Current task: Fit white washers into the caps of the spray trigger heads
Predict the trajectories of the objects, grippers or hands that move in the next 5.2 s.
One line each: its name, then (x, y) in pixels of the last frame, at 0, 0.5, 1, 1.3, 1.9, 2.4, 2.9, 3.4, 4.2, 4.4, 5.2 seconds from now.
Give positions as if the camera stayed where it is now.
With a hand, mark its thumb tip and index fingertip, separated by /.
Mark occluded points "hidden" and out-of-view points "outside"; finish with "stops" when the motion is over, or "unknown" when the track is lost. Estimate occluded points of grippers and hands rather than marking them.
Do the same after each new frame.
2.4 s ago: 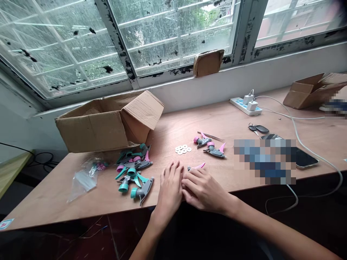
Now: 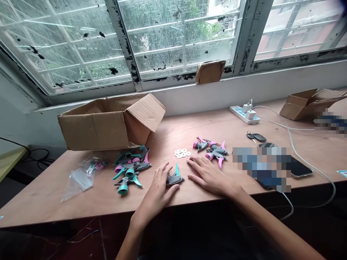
teal and grey spray trigger head: (173, 178) (173, 178) (169, 175) (155, 168) (155, 169) (158, 169) (167, 165) (180, 166) (183, 167) (185, 168) (188, 172)
white washer: hidden hidden hidden hidden (188, 180) (191, 196) (187, 178) (188, 174) (186, 173) hidden hidden
left hand: (176, 184)/(175, 166) (176, 183)/(174, 166) (172, 179)/(161, 161) (148, 169)/(161, 168) (146, 167)/(162, 169) (164, 172)/(166, 170) (167, 166)/(167, 162) (181, 166)/(184, 168) (185, 173)/(183, 160) (186, 174)/(186, 160) (189, 179)/(192, 164)

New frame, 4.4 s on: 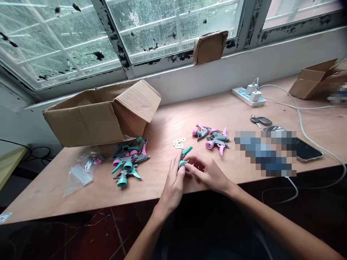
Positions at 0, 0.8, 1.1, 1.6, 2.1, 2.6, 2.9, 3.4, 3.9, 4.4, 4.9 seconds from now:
teal and grey spray trigger head: (183, 160) (186, 163) (186, 164) (186, 163) (186, 159) (189, 155) (194, 150) (208, 142) stops
pink and grey spray trigger head: (139, 158) (139, 158) (139, 158) (139, 158) (139, 158) (139, 158) (139, 158) (139, 158) (150, 156) (164, 168) (164, 169)
left hand: (184, 165)/(184, 150) (187, 169)/(191, 154) (186, 171)/(190, 154) (185, 171)/(190, 156) (189, 167)/(187, 153) (190, 173)/(189, 153) (191, 178)/(192, 154) (172, 170)/(177, 158) (166, 168)/(167, 158) (172, 171)/(166, 160) (171, 172)/(167, 160)
right hand: (186, 166)/(183, 163) (188, 170)/(185, 169) (189, 169)/(186, 168) (188, 169)/(186, 169) (191, 159)/(189, 159) (185, 170)/(182, 171) (188, 164)/(183, 160) (191, 159)/(194, 142) (183, 168)/(180, 151) (179, 170)/(178, 152) (177, 167)/(174, 153)

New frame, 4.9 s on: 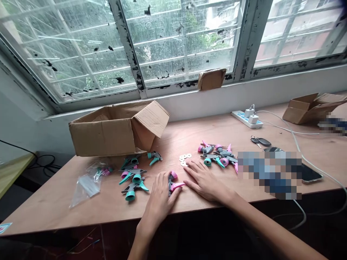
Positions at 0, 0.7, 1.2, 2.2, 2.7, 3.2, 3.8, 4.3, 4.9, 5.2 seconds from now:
pink and grey spray trigger head: (172, 183) (178, 183) (187, 185) (185, 184) (184, 185) (184, 186) (185, 187) (183, 187) (182, 185) (184, 184)
white washer: (183, 164) (184, 172) stops
left hand: (180, 186)/(176, 174) (181, 185)/(184, 173) (187, 188)/(194, 176) (185, 187)/(190, 176) (184, 187)/(189, 176) (184, 187)/(190, 174) (183, 188)/(192, 176) (184, 186)/(190, 176) (183, 187)/(188, 174) (186, 187)/(186, 171)
right hand: (185, 181)/(182, 167) (197, 179)/(187, 179) (193, 182)/(188, 178) (193, 183)/(189, 184) (192, 182)/(188, 183) (191, 183)/(187, 184) (191, 185)/(187, 185) (190, 185)/(185, 184) (190, 187)/(183, 182) (192, 183)/(187, 180)

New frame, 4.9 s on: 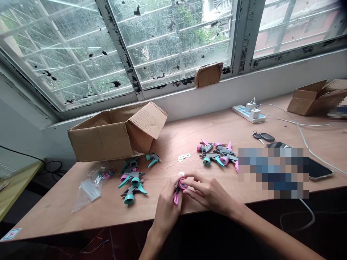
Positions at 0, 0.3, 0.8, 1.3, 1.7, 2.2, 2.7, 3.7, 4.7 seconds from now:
pink and grey spray trigger head: (179, 188) (181, 187) (180, 185) (204, 162) (207, 158) stops
teal and grey spray trigger head: (153, 158) (153, 158) (153, 158) (153, 158) (153, 158) (153, 158) (164, 163) (180, 176) (184, 179)
white washer: (181, 174) (181, 174) (181, 174) (181, 174) (181, 174) (183, 178) (183, 178) (188, 181) (187, 181)
left hand: (181, 189)/(185, 176) (184, 190)/(183, 173) (185, 190)/(180, 173) (191, 194)/(193, 186) (180, 182)/(174, 170) (168, 177)/(164, 172) (174, 180)/(177, 176) (180, 187)/(182, 172) (182, 189)/(186, 176)
right hand: (187, 190)/(180, 184) (189, 186)/(183, 183) (186, 195)/(176, 187) (193, 173)/(195, 161) (187, 184)/(182, 170) (186, 188)/(181, 179) (187, 188)/(181, 180) (188, 184)/(182, 181) (192, 184)/(183, 180)

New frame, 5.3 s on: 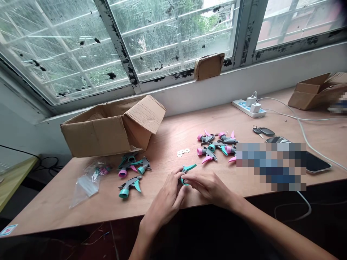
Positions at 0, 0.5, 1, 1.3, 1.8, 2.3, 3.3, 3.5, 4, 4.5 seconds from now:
white washer: (186, 177) (185, 177) (184, 178) (184, 178) (183, 178) hidden hidden hidden (178, 177) hidden
left hand: (186, 188)/(188, 173) (185, 186)/(189, 174) (184, 186)/(188, 172) (184, 186)/(188, 172) (184, 186)/(187, 171) (184, 186)/(188, 173) (183, 185)/(187, 172) (184, 184)/(188, 173) (177, 180)/(181, 170) (182, 184)/(187, 174)
right hand: (189, 183)/(180, 179) (187, 178)/(188, 177) (190, 178)/(187, 180) (189, 180)/(185, 181) (187, 182)/(183, 183) (187, 181)/(184, 182) (188, 181)/(185, 180) (188, 180)/(185, 179) (187, 182)/(180, 175) (187, 186)/(177, 178)

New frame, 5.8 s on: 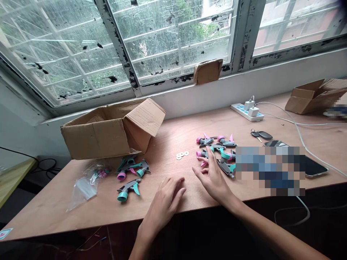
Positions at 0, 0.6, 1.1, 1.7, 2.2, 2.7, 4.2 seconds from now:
teal and grey spray trigger head: (142, 168) (145, 169) (162, 167) (162, 168) (167, 178) (174, 185) (177, 187)
white washer: hidden hidden hidden (184, 158) (186, 195) hidden (185, 182)
left hand: (184, 190)/(187, 180) (167, 179)/(164, 170) (168, 181)/(168, 172) (170, 182)/(169, 172) (173, 183)/(167, 169) (179, 190)/(179, 178) (185, 188)/(190, 180)
right hand: (194, 167)/(206, 146) (193, 170)/(194, 154) (179, 183)/(179, 165) (180, 174)/(182, 159) (189, 212)/(184, 204) (194, 207)/(186, 212) (189, 190)/(183, 184)

